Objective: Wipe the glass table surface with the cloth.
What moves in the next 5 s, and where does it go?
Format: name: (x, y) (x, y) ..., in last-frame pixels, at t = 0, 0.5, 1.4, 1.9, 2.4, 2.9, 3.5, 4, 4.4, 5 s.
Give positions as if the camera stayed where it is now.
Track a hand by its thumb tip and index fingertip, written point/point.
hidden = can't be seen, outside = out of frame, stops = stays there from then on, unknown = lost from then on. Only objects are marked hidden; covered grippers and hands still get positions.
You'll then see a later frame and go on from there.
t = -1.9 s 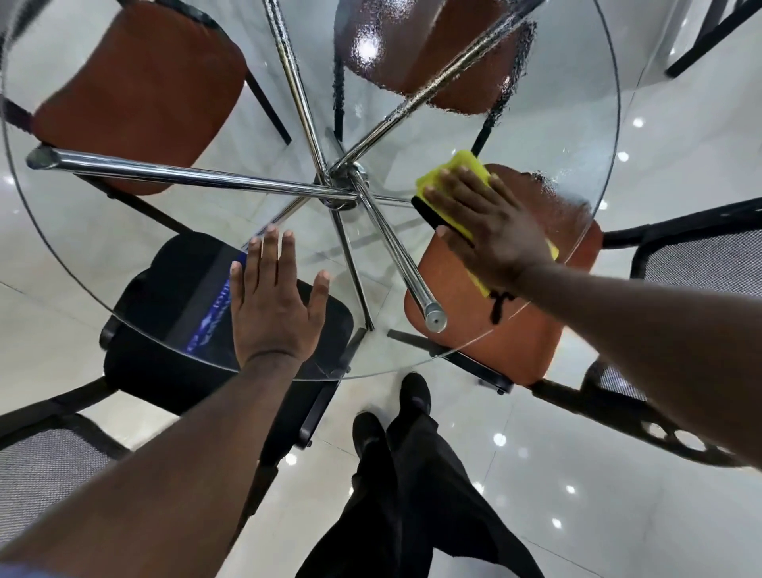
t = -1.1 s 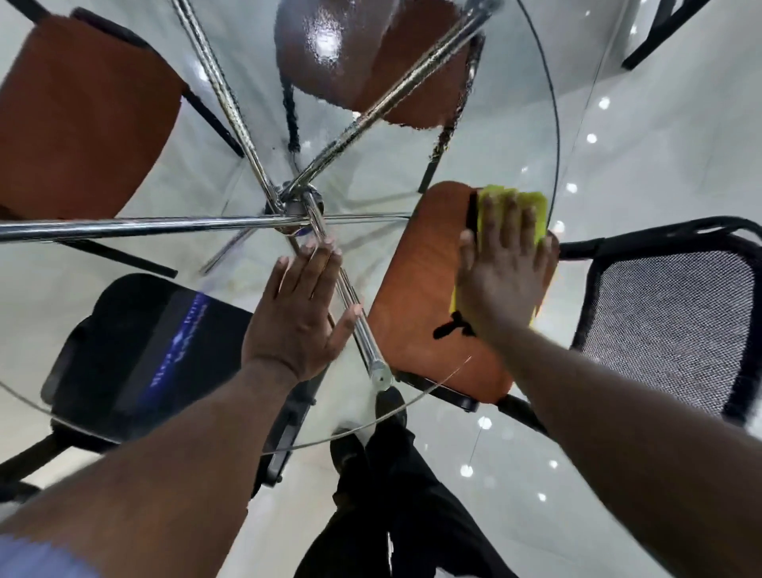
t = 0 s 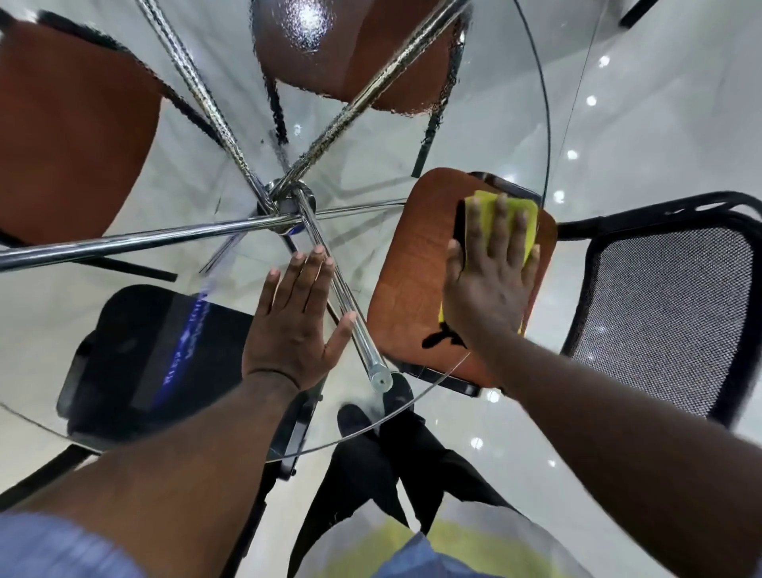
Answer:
yellow cloth with black trim: (492, 254) (466, 262) (517, 199) (509, 170) (471, 229) (476, 229) (479, 182) (486, 181) (438, 293) (417, 329)
right hand: (456, 245)/(481, 201) (423, 272)/(424, 226) (487, 179)/(508, 136) (475, 173)/(482, 128) (439, 237)/(426, 195) (449, 231)/(430, 191) (455, 181)/(452, 136) (449, 183)/(441, 138) (398, 307)/(397, 262) (380, 335)/(386, 289)

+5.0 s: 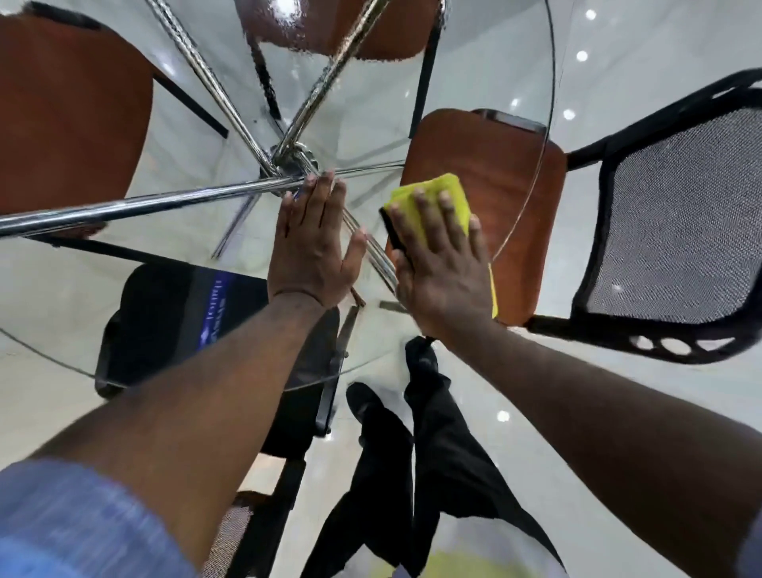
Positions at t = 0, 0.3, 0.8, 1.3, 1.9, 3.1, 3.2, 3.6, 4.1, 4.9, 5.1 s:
yellow cloth with black trim: (438, 241) (419, 284) (347, 238) (348, 235) (343, 241) outside outside hidden hidden outside outside
left hand: (357, 229)/(336, 182) (307, 258)/(295, 215) (260, 292)/(222, 244) (259, 288)/(220, 240) (257, 288)/(220, 241) (476, 288)/(428, 213) (718, 284)/(580, 172) unknown
right hand: (402, 251)/(403, 203) (396, 303)/(368, 272) (315, 264)/(286, 227) (308, 245)/(287, 203) (314, 256)/(286, 219) (716, 375)/(706, 262) outside unknown

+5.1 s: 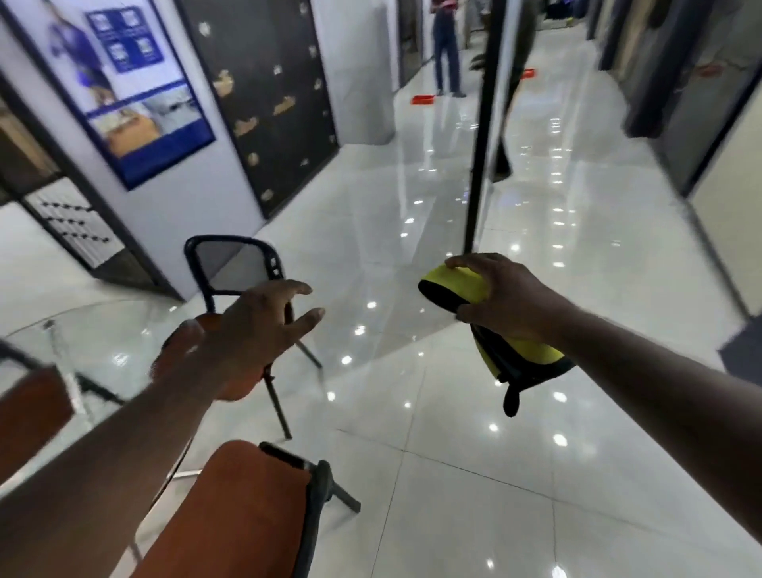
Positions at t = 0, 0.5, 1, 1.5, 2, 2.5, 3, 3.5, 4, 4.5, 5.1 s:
yellow cloth with black trim: (491, 319) (320, 283) (234, 285) (197, 310) (162, 354) (141, 400) (167, 375) (167, 381) (137, 407) (116, 418) (87, 437)
left hand: (321, 310)/(309, 293) (204, 323)/(187, 316) (139, 363)/(116, 374) (158, 384)/(141, 413) (187, 411)/(150, 446) (208, 421)/(157, 461) (218, 430)/(161, 462) (212, 443)/(157, 465) (188, 437)/(161, 464) (114, 470)/(86, 501) (116, 475)/(89, 507)
right hand: (453, 310)/(441, 257) (298, 287)/(272, 260) (219, 295)/(180, 285) (193, 322)/(153, 330) (174, 362)/(142, 390) (157, 410)/(136, 432) (187, 380)/(173, 397) (187, 385)/(172, 403) (153, 415)/(126, 434) (125, 430)/(94, 446) (92, 453)/(57, 469)

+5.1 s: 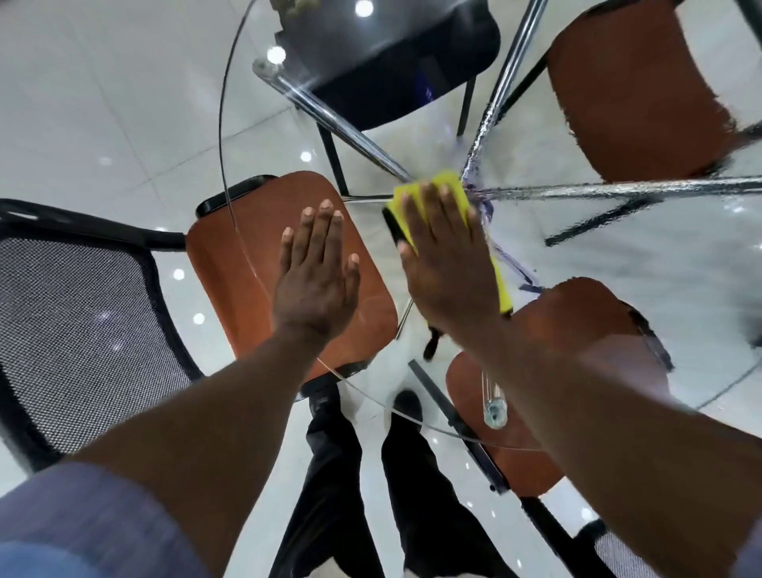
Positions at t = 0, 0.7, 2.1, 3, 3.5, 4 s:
yellow cloth with black trim: (445, 241) (475, 297) (478, 244) (476, 217) (513, 177) (515, 172)
left hand: (348, 256)/(328, 213) (347, 254)/(328, 212) (351, 254)/(334, 211) (392, 219)/(376, 171) stops
right hand: (407, 240)/(416, 192) (437, 292)/(447, 245) (451, 232)/(458, 188) (435, 213)/(440, 166) (471, 166)/(488, 119) (484, 148)/(509, 103)

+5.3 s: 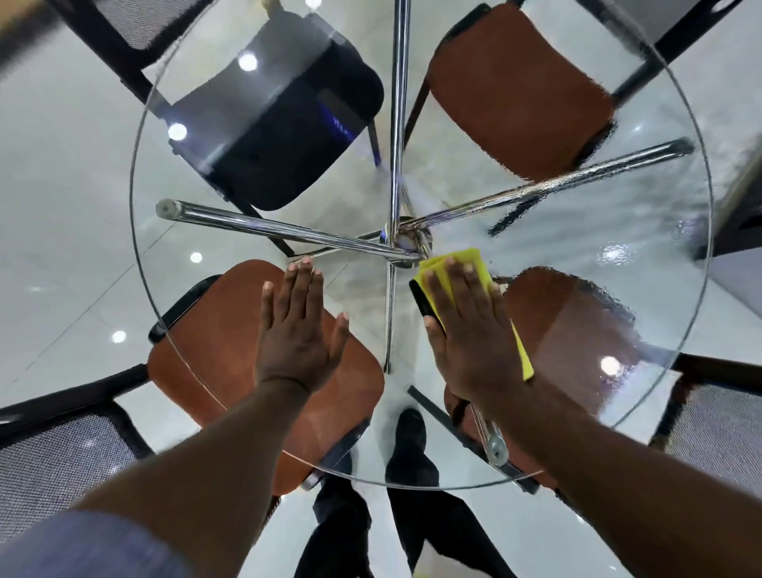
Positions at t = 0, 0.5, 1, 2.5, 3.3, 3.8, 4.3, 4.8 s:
yellow cloth with black trim: (468, 316) (441, 235) (406, 208) (470, 383) (490, 407) (554, 427) (571, 433) (603, 420)
left hand: (339, 314)/(310, 272) (338, 311)/(309, 271) (339, 315)/(310, 273) (343, 314)/(316, 270) (338, 317)/(311, 273) (434, 402)/(441, 345) (437, 399)/(448, 343) (437, 400)/(449, 345)
right hand: (429, 308)/(434, 264) (405, 223)/(415, 180) (373, 207)/(367, 168) (436, 390)/(428, 347) (454, 390)/(471, 355) (512, 409)/(530, 372) (543, 403)/(579, 379) (567, 386)/(602, 361)

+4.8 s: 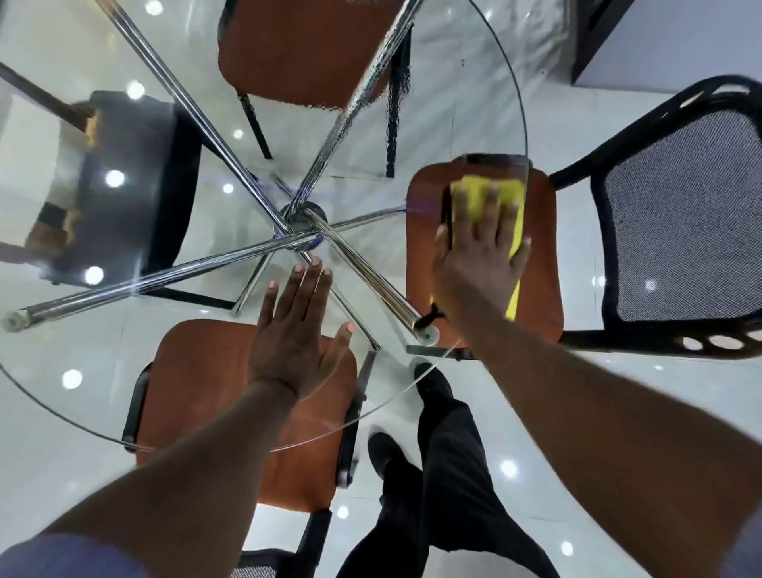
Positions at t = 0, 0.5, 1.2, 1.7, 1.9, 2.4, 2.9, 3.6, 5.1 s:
yellow cloth with black trim: (483, 241) (494, 250) (483, 247) (433, 269) (480, 211) (467, 204) (416, 197) (494, 169) (485, 226)
right hand: (437, 234)/(450, 193) (464, 237)/(491, 203) (455, 233)/(467, 194) (404, 292)/(380, 259) (449, 210)/(443, 170) (445, 211)/(434, 175) (388, 215)/(368, 179) (457, 171)/(465, 133) (450, 224)/(452, 184)

